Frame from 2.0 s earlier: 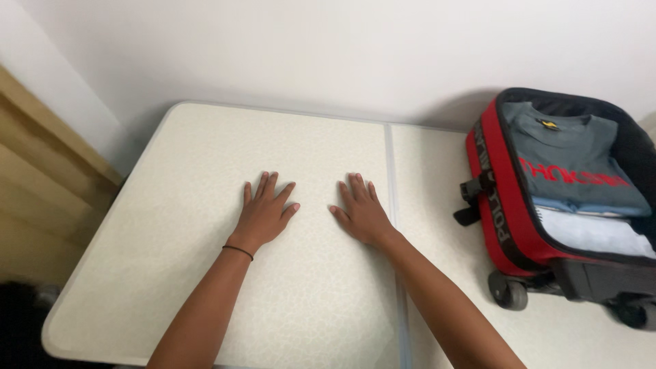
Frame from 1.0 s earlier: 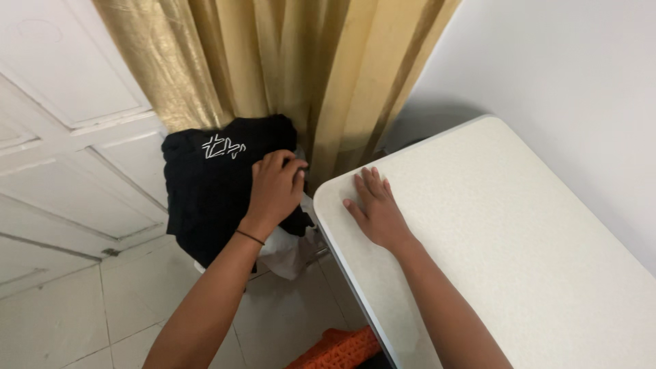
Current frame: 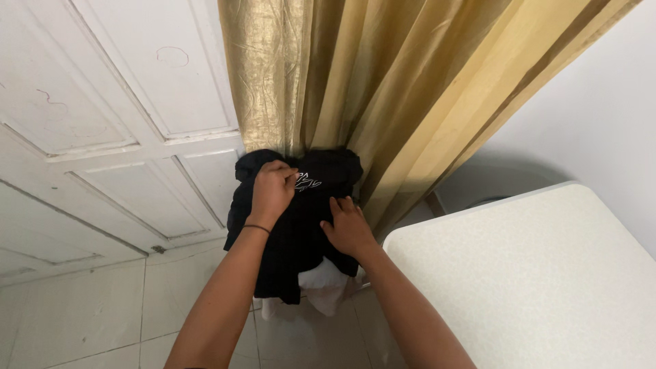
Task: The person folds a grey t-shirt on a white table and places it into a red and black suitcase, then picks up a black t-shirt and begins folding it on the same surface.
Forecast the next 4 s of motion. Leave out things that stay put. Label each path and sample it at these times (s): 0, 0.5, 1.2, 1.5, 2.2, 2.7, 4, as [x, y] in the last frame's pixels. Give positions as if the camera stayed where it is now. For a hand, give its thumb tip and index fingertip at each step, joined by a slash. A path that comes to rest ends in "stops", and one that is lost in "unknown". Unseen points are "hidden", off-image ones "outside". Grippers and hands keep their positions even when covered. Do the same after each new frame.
black t-shirt with circular white print: [294, 217] [306, 215] [309, 204] [312, 183] [310, 199] [307, 197] [549, 232]
left hand: [296, 174]/[297, 171] [317, 189]/[315, 190] [312, 168]/[318, 161] [295, 139]/[295, 136] [302, 166]/[307, 152] [296, 154]/[306, 136] [490, 124]/[532, 89]
right hand: [323, 223]/[334, 197] [332, 190]/[339, 160] [336, 180]/[342, 176] [333, 178]/[348, 162] [325, 187]/[322, 183] [320, 197]/[326, 194] [655, 201]/[641, 162]

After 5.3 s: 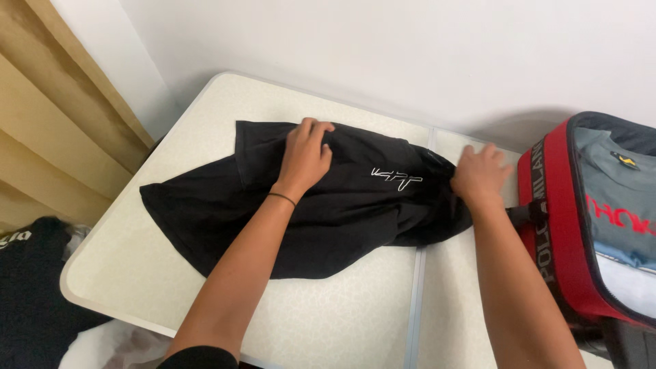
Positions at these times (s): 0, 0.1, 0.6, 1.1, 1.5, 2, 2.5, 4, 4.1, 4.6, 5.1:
black t-shirt with circular white print: [320, 203] [317, 203] [318, 203] [333, 213] [334, 213] [342, 223] [336, 227] [347, 198] [347, 198] [368, 148] [359, 142]
left hand: [326, 146]/[331, 130] [299, 150]/[299, 133] [265, 162]/[262, 147] [281, 163]/[281, 150] [289, 172]/[285, 148] [317, 203]/[300, 182] [296, 182]/[294, 169] [292, 168]/[295, 150] [298, 168]/[299, 144] [312, 145]/[314, 122] [308, 168]/[314, 145]
right hand: [462, 173]/[470, 149] [416, 160]/[414, 132] [341, 159]/[345, 139] [396, 162]/[435, 163] [395, 160]/[399, 128] [387, 165]/[399, 155] [391, 196]/[394, 167] [398, 217]/[385, 189] [399, 214]/[384, 189] [421, 121]/[425, 114] [415, 171]/[429, 144]

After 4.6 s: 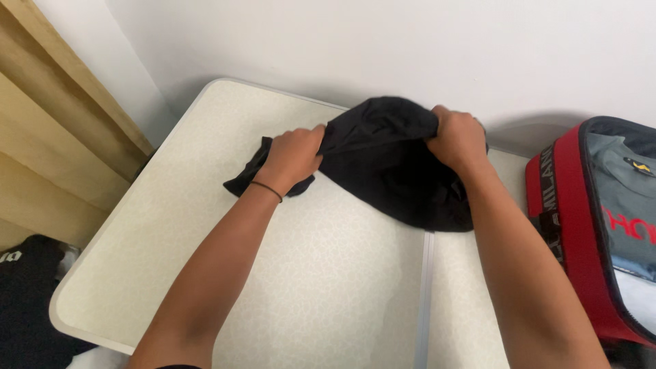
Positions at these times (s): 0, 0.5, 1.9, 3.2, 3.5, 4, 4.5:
black t-shirt with circular white print: [374, 159] [365, 153] [357, 219] [354, 223] [353, 226] [342, 251] [332, 259]
left hand: [316, 156]/[318, 132] [312, 180]/[319, 156] [352, 200]/[337, 178] [312, 131]/[306, 128] [326, 139]/[311, 124] [305, 183]/[284, 162] [281, 184]/[247, 169]
right hand: [429, 131]/[433, 123] [423, 182]/[438, 155] [394, 208]/[402, 191] [445, 118]/[452, 120] [449, 133]/[454, 137] [429, 179]/[445, 179] [416, 171]/[426, 171]

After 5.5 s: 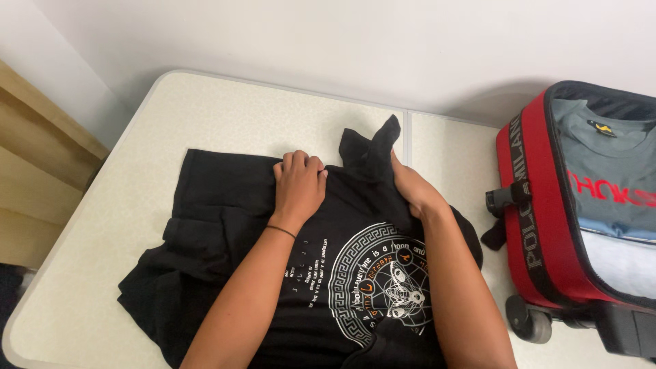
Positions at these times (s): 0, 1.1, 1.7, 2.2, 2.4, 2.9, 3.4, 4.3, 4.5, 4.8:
black t-shirt with circular white print: [313, 256] [312, 266] [295, 278] [297, 289] [296, 288] [298, 278] [291, 274] [302, 284] [306, 287] [305, 292]
left hand: [325, 173]/[320, 170] [274, 178]/[253, 163] [266, 188]/[239, 173] [289, 216]/[267, 201] [294, 219]/[275, 199] [387, 157]/[374, 150] [398, 150]/[388, 144] [361, 156]/[362, 143] [345, 199]/[337, 192] [346, 232]/[332, 220]
right hand: [391, 148]/[374, 173] [386, 191]/[430, 153] [387, 187]/[415, 164] [382, 212]/[403, 186] [382, 209]/[407, 185] [397, 179]/[406, 161] [414, 178]/[415, 158] [410, 176]/[419, 161] [407, 192]/[414, 178] [403, 205]/[416, 186]

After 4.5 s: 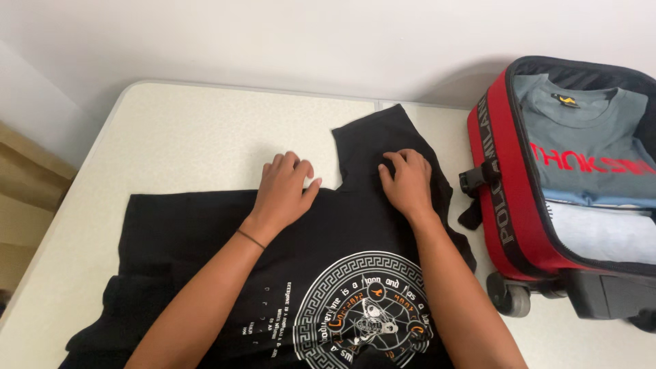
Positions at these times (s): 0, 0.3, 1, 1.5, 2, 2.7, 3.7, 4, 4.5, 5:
black t-shirt with circular white print: [287, 272] [288, 276] [292, 270] [291, 261] [280, 241] [273, 245] [271, 228] [269, 229] [273, 232] [273, 245]
left hand: [318, 181]/[309, 176] [322, 214]/[307, 203] [310, 188]/[301, 179] [214, 195]/[185, 182] [191, 169]/[159, 152] [340, 160]/[333, 154] [331, 158]/[327, 142] [330, 157]/[325, 142] [325, 156]/[328, 148] [327, 155]/[332, 146]
right hand: [382, 168]/[388, 154] [379, 182]/[390, 162] [378, 163]/[394, 142] [381, 150]/[394, 127] [362, 129]/[373, 108] [374, 142]/[385, 121] [349, 109]/[356, 87] [377, 98]/[375, 77] [379, 106]/[383, 100] [377, 160]/[373, 131]

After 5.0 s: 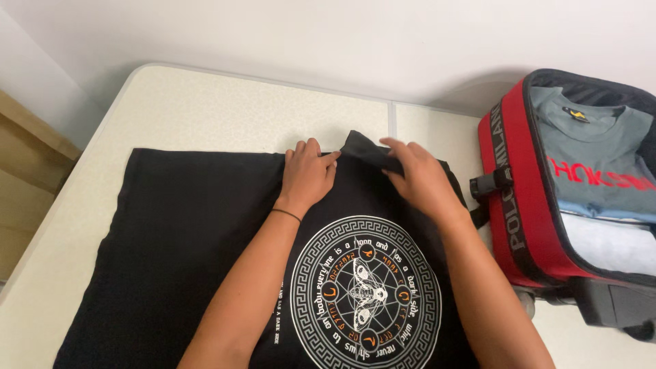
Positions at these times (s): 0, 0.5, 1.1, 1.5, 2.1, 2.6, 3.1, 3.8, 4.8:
black t-shirt with circular white print: [277, 256] [275, 267] [274, 273] [277, 270] [273, 271] [276, 273] stops
left hand: [333, 164]/[338, 156] [344, 165]/[340, 157] [344, 161]/[339, 160] [356, 161]/[346, 145] [346, 170]/[336, 140] [356, 177]/[346, 155] [348, 190]/[342, 164] [373, 209]/[358, 161] [368, 210]/[355, 158]
right hand: [387, 174]/[385, 143] [370, 233]/[371, 216] [399, 237]/[393, 230] [386, 240]/[383, 231] [406, 189]/[434, 176] [435, 186]/[451, 169] [431, 193]/[447, 177] [398, 193]/[422, 169] [393, 237]/[391, 236]

